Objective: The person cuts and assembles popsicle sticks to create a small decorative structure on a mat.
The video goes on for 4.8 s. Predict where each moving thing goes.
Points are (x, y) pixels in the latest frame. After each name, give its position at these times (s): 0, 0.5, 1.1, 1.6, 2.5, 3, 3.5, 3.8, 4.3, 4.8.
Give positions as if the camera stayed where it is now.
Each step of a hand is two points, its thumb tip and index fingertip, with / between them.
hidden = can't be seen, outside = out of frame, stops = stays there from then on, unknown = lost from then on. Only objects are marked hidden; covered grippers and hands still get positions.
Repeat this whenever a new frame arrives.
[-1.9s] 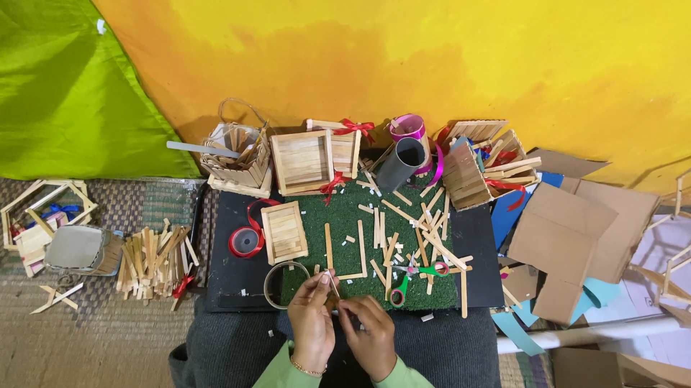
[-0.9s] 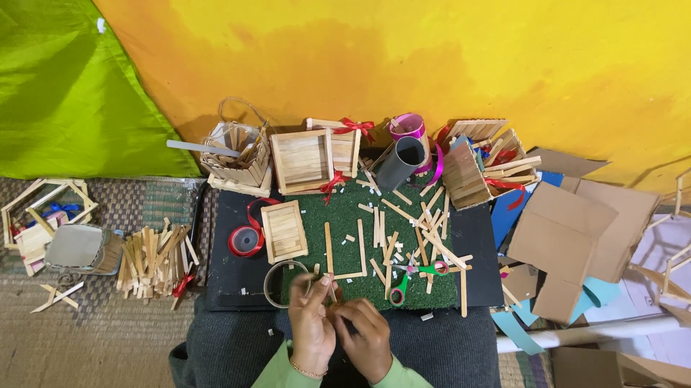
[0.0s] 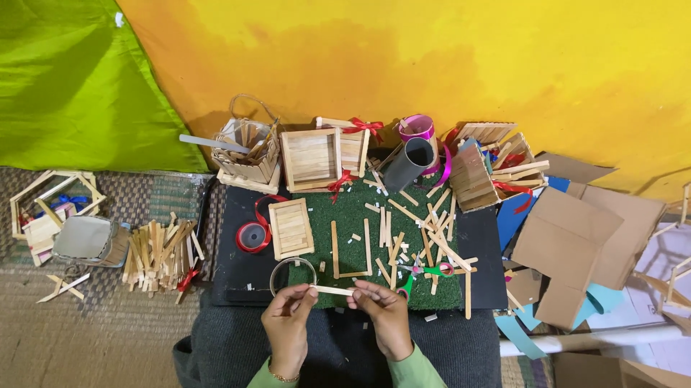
short popsicle stick: (333, 291) (348, 288) stops
thin roll of white tape: (294, 280) (292, 279) (314, 293) (321, 301) (309, 300) (304, 304) (301, 304) (302, 303) (301, 305) (306, 308)
green-handled scissors: (418, 274) (418, 274) (418, 274) (418, 274) (416, 280) (344, 323) stops
left hand: (314, 295)/(310, 287) (313, 299)/(304, 282) (325, 314)/(328, 305) (333, 312)/(336, 301) (322, 306)/(323, 297) (319, 302)/(319, 295) (317, 303)/(318, 294) (319, 303)/(316, 290) (319, 301)/(318, 300) (323, 305)/(323, 305)
right hand: (358, 296)/(355, 283) (370, 289)/(370, 280) (340, 305)/(340, 297) (353, 310)/(352, 288) (414, 299)/(423, 281) (340, 350)/(340, 318) (340, 348)/(339, 320) (344, 348)/(339, 321) stops

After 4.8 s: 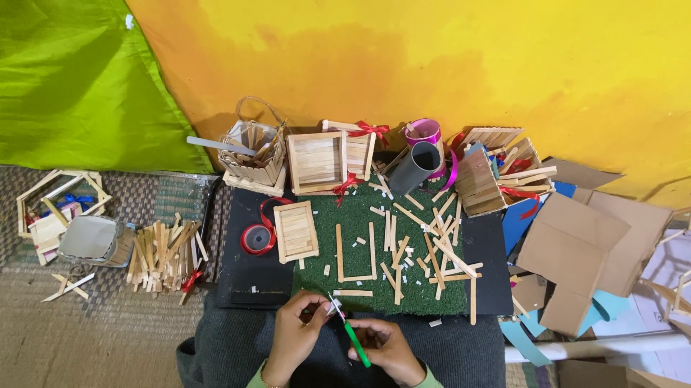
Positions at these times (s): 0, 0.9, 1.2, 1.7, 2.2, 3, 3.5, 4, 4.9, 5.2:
short popsicle stick: (353, 293) (353, 293) (353, 293) (353, 293) (353, 293) (353, 293) (353, 293) (351, 292) (379, 336) (377, 342)
thin roll of white tape: (312, 311) (313, 312) (314, 312) (314, 312) (314, 311) (289, 284) stops
green-handled scissors: (351, 332) (353, 334) (353, 333) (356, 335) (357, 335) (374, 320) (369, 329) (397, 317) (408, 315) (402, 324)
left hand: (328, 308)/(328, 308) (329, 311)/(329, 310) (329, 310)/(330, 310) (329, 309)/(330, 309) (327, 312)/(329, 310) (311, 297)/(297, 281) (339, 311)/(340, 311) (338, 300)/(340, 296) (378, 342)/(382, 316) (373, 347)/(383, 326)
right hand: (349, 356)/(346, 328) (352, 358)/(347, 330) (352, 356)/(348, 330) (353, 358)/(348, 330) (356, 357)/(350, 330) (375, 347)/(378, 309) (376, 351)/(369, 319) (388, 331)/(398, 291) (391, 324)/(407, 293) (388, 335)/(401, 305)

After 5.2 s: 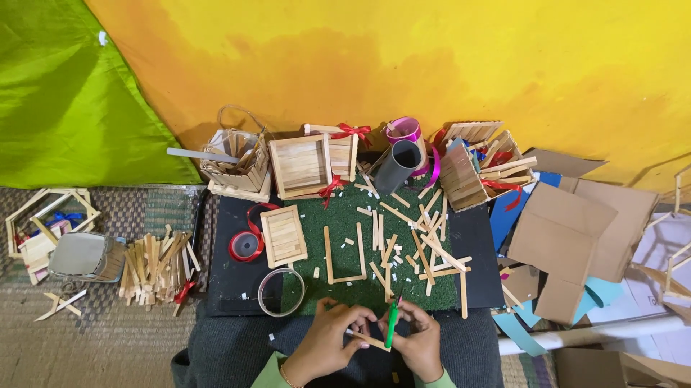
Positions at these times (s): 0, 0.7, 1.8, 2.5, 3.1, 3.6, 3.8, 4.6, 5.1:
short popsicle stick: (369, 339) (360, 317) (363, 321) (346, 311) (304, 297) (311, 286) (314, 289) (328, 291) (330, 291)
green-handled scissors: (393, 320) (391, 319) (384, 316) (414, 282) stops
left hand: (364, 344)/(373, 323) (354, 330)/(364, 315) (356, 333)/(369, 321) (345, 319)/(353, 310) (306, 307)/(315, 299) (314, 303)/(318, 296) (322, 298)/(324, 292) (320, 295)/(325, 277) (324, 291)/(325, 277)
right hand: (381, 332)/(393, 301) (380, 329)/(391, 300) (374, 326)/(387, 301) (415, 296)/(424, 286) (366, 277)/(359, 268) (355, 289)/(348, 287) (350, 290)/(341, 286) (361, 284)/(362, 273) (364, 278)/(362, 271)

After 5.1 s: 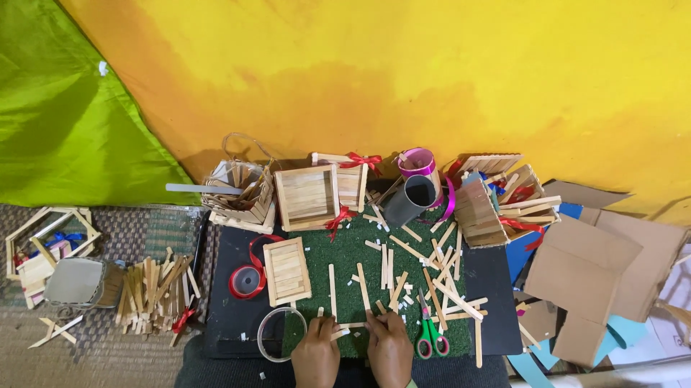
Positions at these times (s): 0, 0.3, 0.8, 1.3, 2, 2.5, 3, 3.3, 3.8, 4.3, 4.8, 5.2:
short popsicle stick: (336, 335) (337, 331) (338, 330) (339, 332) (340, 334) (339, 330) (336, 331) (343, 342) (330, 332) (292, 329) (289, 298) (287, 297)
left hand: (329, 336)/(331, 320) (330, 331)/(330, 322) (327, 338)/(332, 315) (326, 337)/(333, 317) (325, 341)/(333, 322) (329, 339)/(333, 323) (338, 343)/(330, 313) (350, 358)/(346, 321) (341, 342)/(343, 339) (309, 337)/(309, 333) (286, 313)/(277, 326) outside/(298, 377)
right hand: (372, 325)/(371, 317) (373, 326)/(370, 319) (372, 327)/(365, 314) (369, 325)/(363, 315) (369, 326)/(364, 317) (369, 325)/(366, 317) (371, 336)/(367, 321) (361, 352)/(358, 338) (371, 347)/(366, 333) outside (424, 320)/(422, 304) (375, 374)/(368, 364)

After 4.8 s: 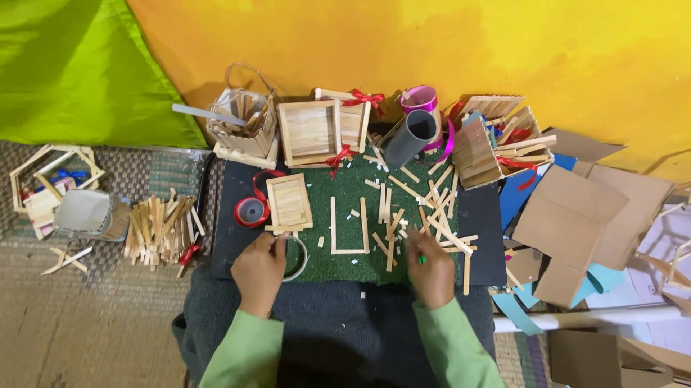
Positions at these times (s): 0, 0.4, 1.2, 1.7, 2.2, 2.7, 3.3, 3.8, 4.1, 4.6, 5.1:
left hand: (281, 236)/(273, 247) (309, 339)/(292, 297) (316, 385)/(316, 370) outside/(313, 382) outside/(315, 381) (310, 384)/(311, 379) (385, 360)/(397, 341) (386, 290)/(391, 270) (404, 301)/(409, 275) (384, 363)/(398, 341) (204, 321)/(187, 302)
right hand: (410, 244)/(409, 230) (364, 303)/(357, 295) (339, 353)/(325, 347) (363, 300)/(367, 276) (354, 303)/(353, 291) (382, 318)/(378, 313) (429, 318)/(416, 305) (436, 304)/(430, 296) (438, 305)/(432, 298) stops

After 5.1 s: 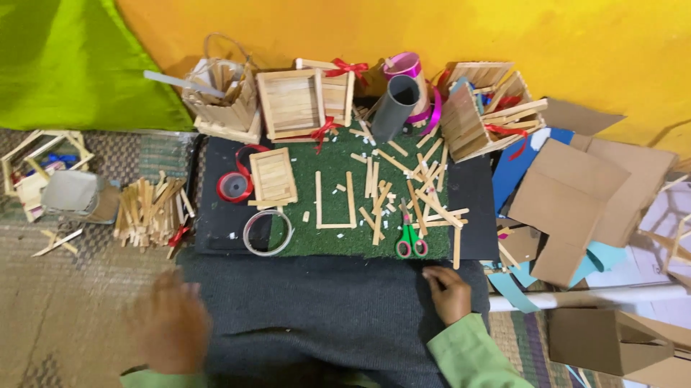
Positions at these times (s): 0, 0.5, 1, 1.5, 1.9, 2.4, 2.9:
left hand: (191, 289)/(173, 270) outside/(270, 385) (292, 352)/(282, 358) (332, 368)/(340, 367) (323, 203)/(335, 184) (401, 171)/(411, 143) (393, 377)/(403, 339)
right hand: (427, 278)/(426, 271) (418, 280)/(415, 269) (442, 272)/(445, 266) (442, 178)/(439, 137) (473, 267)/(476, 266) (458, 272)/(462, 267) (461, 207)/(451, 184)

